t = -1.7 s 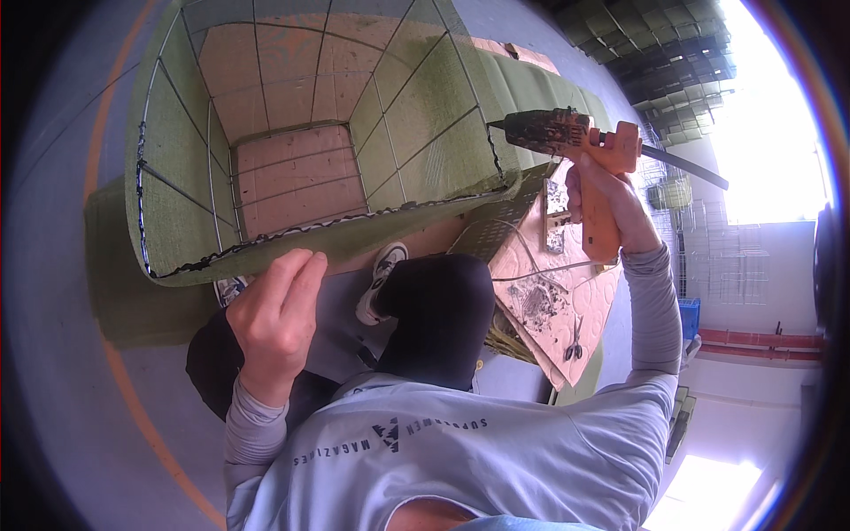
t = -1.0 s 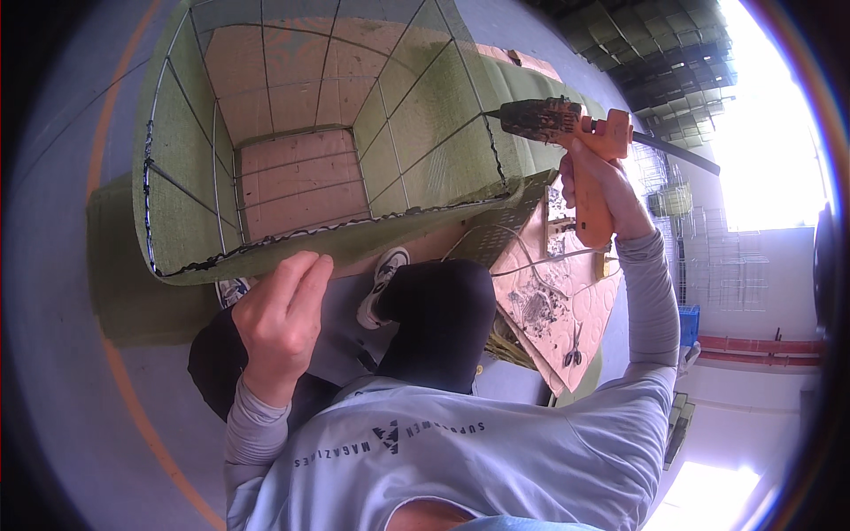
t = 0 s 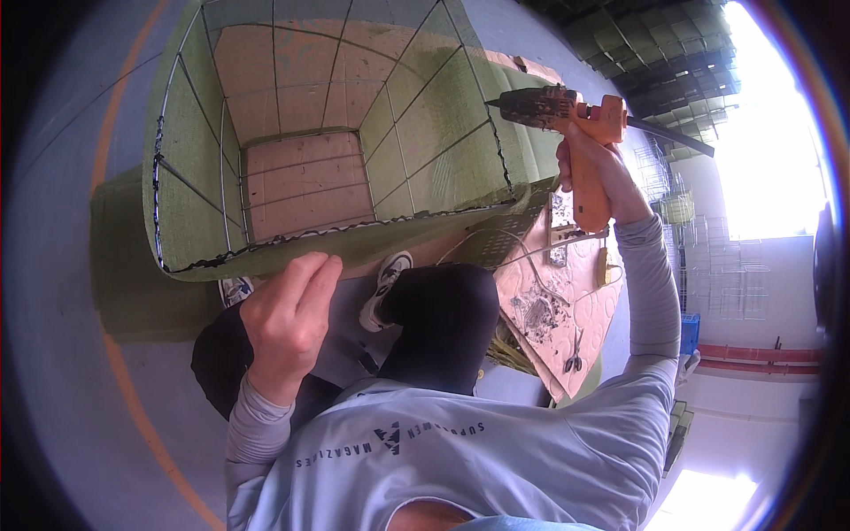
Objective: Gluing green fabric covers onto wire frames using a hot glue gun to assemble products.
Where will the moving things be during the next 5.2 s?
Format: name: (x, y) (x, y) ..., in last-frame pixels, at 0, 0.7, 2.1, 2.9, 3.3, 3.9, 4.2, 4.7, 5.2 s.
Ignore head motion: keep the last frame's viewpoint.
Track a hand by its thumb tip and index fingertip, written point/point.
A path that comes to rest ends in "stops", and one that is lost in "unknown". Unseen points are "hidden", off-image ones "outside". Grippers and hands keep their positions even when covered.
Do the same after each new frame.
orange hot glue gun: (580, 125) (579, 117) (587, 144) (595, 168) (602, 183) (609, 203) (611, 210) (610, 208) (616, 229)
wire frame basket with green fabric cover: (323, 146) (323, 153) hidden (325, 159) (328, 158) (332, 156) stops
right hand: (567, 125)/(561, 132) (565, 119)/(557, 126) (577, 146)/(569, 152) (588, 172)/(577, 175) (597, 189)/(581, 191) (608, 210)/(585, 209) (609, 220)/(589, 221) (607, 218)/(586, 217) (608, 247)/(597, 247)

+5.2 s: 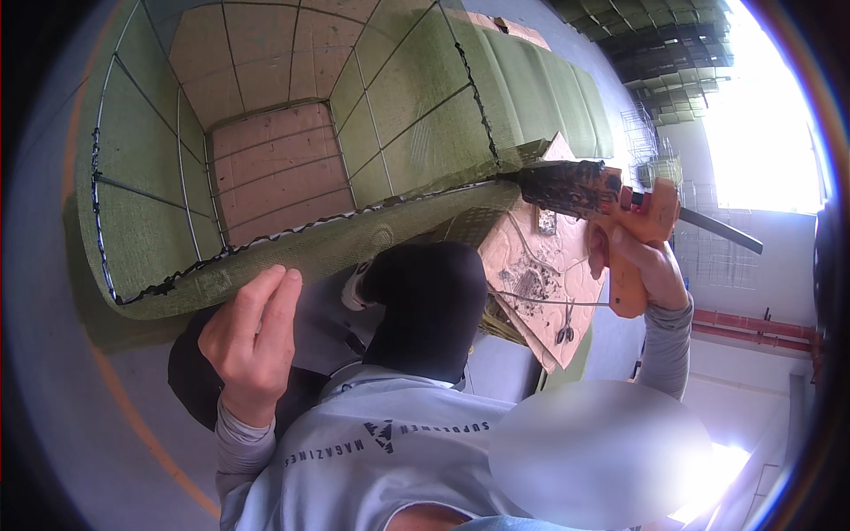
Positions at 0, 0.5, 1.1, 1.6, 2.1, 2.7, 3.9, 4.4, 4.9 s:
orange hot glue gun: (618, 210) (615, 213) (610, 214) (605, 219) (595, 221) (619, 225) (627, 198) (625, 180) (622, 177)
wire frame basket with green fabric cover: (288, 137) (284, 140) (284, 138) (282, 140) (281, 142) (289, 132) (281, 155) (275, 156) (265, 156)
right hand: (610, 229)/(595, 227) (604, 239)/(590, 236) (599, 239)/(577, 219) (594, 250)/(572, 231) (589, 251)/(559, 233) (643, 231)/(602, 226) (621, 219)/(607, 221) (609, 203)/(599, 202) (600, 203)/(592, 196)

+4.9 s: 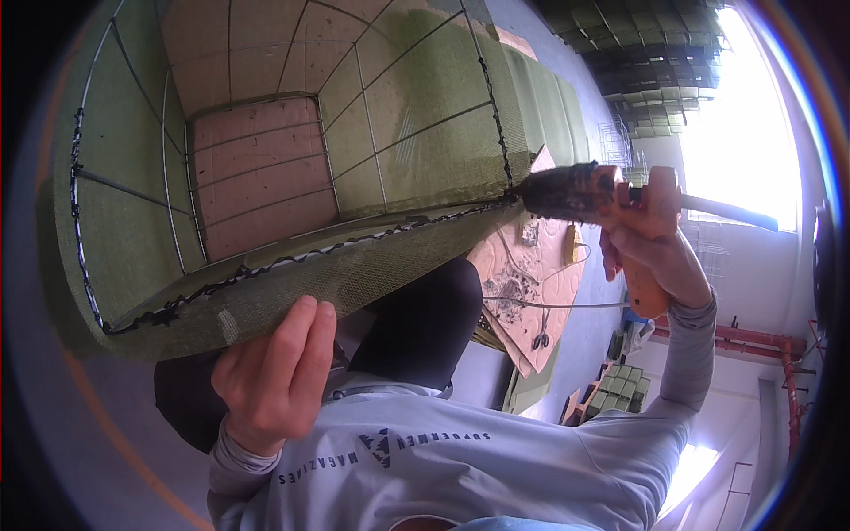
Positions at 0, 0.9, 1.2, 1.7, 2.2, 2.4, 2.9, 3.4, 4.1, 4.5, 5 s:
orange hot glue gun: (627, 214) (599, 124) (603, 123) (657, 222) (563, 269) (547, 253) (541, 247) (551, 273) (543, 251) stops
wire frame basket with green fabric cover: (279, 166) (268, 165) (266, 165) (287, 145) (366, 137) (356, 158) (316, 152) (254, 193) (347, 142) (385, 206) (375, 187)
left hand: (315, 324)/(321, 301) (317, 322)/(323, 306) (317, 321)/(322, 304) (308, 303)/(313, 288) (273, 269)/(282, 265) (293, 271)/(302, 271) (290, 301)/(301, 287) (294, 363)/(300, 347) (248, 268)/(239, 259) (318, 315)/(309, 309) (325, 330)/(333, 331)
right hand: (605, 236)/(597, 229) (581, 135)/(575, 143) (582, 132)/(578, 139) (663, 221)/(622, 202) (563, 258)/(549, 246) (549, 250)/(540, 240) (544, 250)/(536, 239) (547, 256)/(551, 246) (558, 274)/(550, 280) (491, 361)/(480, 369) (432, 344)/(418, 349)

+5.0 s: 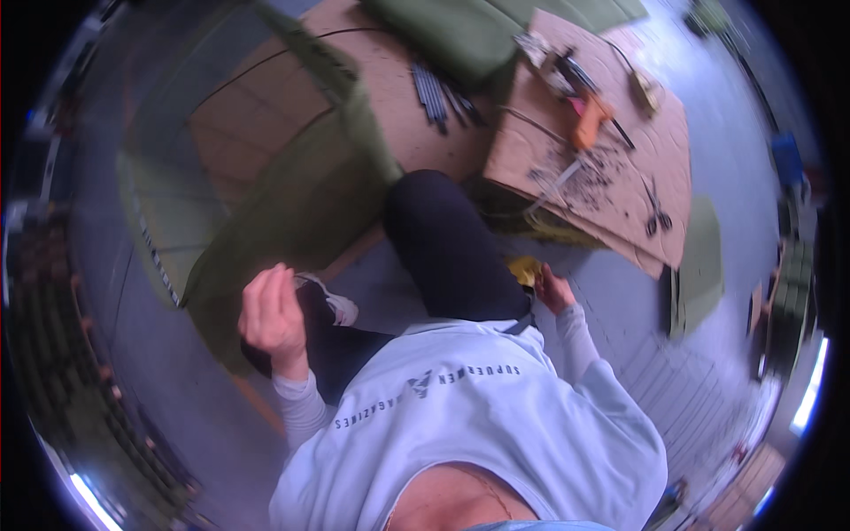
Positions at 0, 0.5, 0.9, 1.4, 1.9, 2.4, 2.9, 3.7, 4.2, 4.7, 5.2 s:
wire frame basket with green fabric cover: (252, 173) (221, 181) (214, 196) (216, 185) (211, 188) (223, 185) (220, 192) (213, 205) (204, 214) (215, 199) (211, 201)
left hand: (282, 268)/(278, 267) (278, 285)/(268, 285) (384, 262)/(329, 206) (292, 255)/(284, 232) (252, 230)/(241, 212) (245, 205)/(244, 201) (261, 225)/(243, 211) (217, 269)/(207, 262) (214, 274)/(202, 268) (231, 243)/(224, 241) (236, 242)/(228, 242)
right hand: (545, 262)/(534, 272) (567, 247)/(564, 259) (354, 180)/(339, 174) (313, 223)/(282, 216) (278, 193)/(255, 184) (262, 183)/(268, 178) (250, 213)/(253, 197) (221, 255)/(234, 238) (233, 244)/(220, 234) (285, 171)/(280, 162) (294, 161)/(276, 151)

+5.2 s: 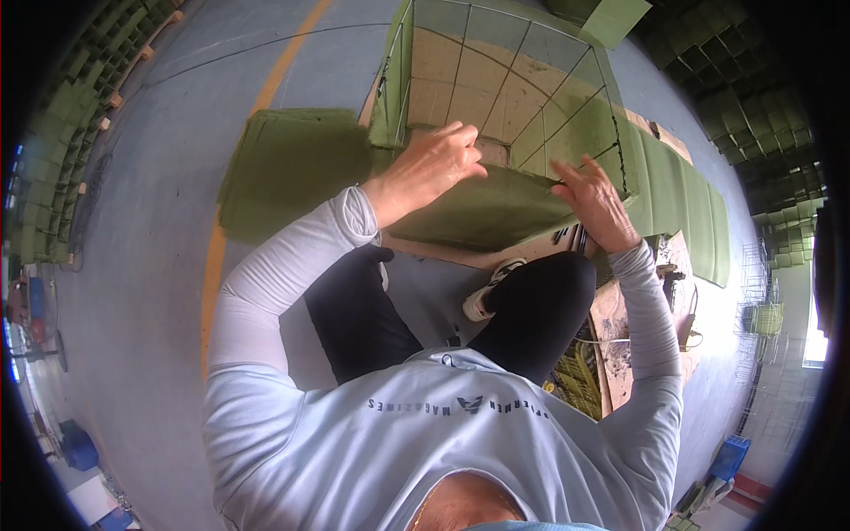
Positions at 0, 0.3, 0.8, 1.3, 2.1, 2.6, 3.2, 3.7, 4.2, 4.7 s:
wire frame basket with green fabric cover: (491, 129) (489, 126) (485, 125) (493, 115) (506, 115) (500, 117) (498, 111) (491, 108) (493, 115) (494, 116)
left hand: (474, 171)/(468, 163) (362, 155)/(362, 142) (380, 156)/(383, 145) (383, 160)/(375, 155) (465, 203)/(457, 196) (437, 176)/(456, 165) (466, 140)/(477, 133) (453, 175)/(459, 160) (450, 108)/(471, 82) (460, 162)/(467, 145)
right hand: (560, 187)/(560, 169) (491, 174)/(494, 158) (490, 174)/(509, 176) (435, 99)/(416, 81) (559, 164)/(569, 161) (463, 202)/(476, 182) (455, 195)/(477, 185) (462, 200)/(475, 190) (471, 189)/(471, 170) (480, 194)/(493, 195)

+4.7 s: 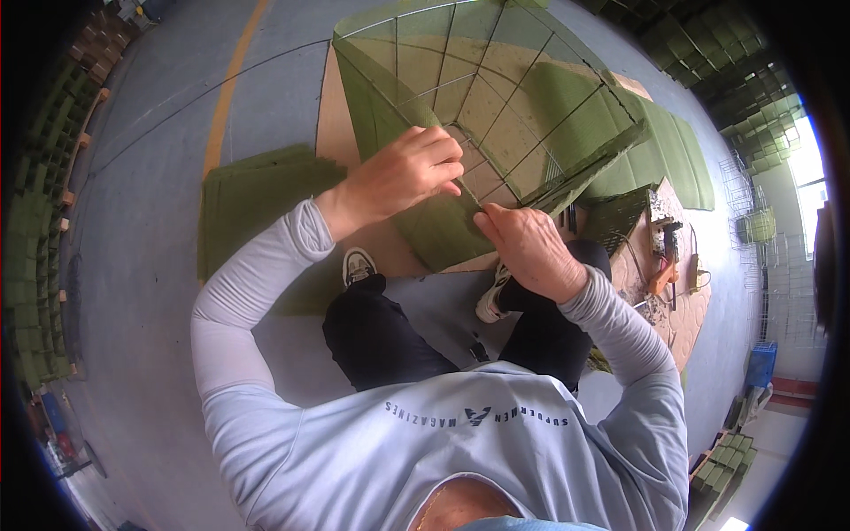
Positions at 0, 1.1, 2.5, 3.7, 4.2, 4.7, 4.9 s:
wire frame basket with green fabric cover: (475, 130) (476, 127) (494, 142) (498, 134) (479, 140) (475, 158) (461, 146)
left hand: (453, 193)/(457, 172) (414, 149)/(427, 132) (450, 200)/(488, 129) (425, 204)/(408, 202) (446, 193)/(425, 196) (478, 219)/(459, 187) (483, 206)/(455, 198)
right hand: (483, 220)/(496, 217) (440, 174)/(451, 173) (517, 196)/(517, 167) (460, 213)/(469, 175) (532, 140)/(515, 136) (582, 111)/(572, 119) (542, 94)/(555, 111)

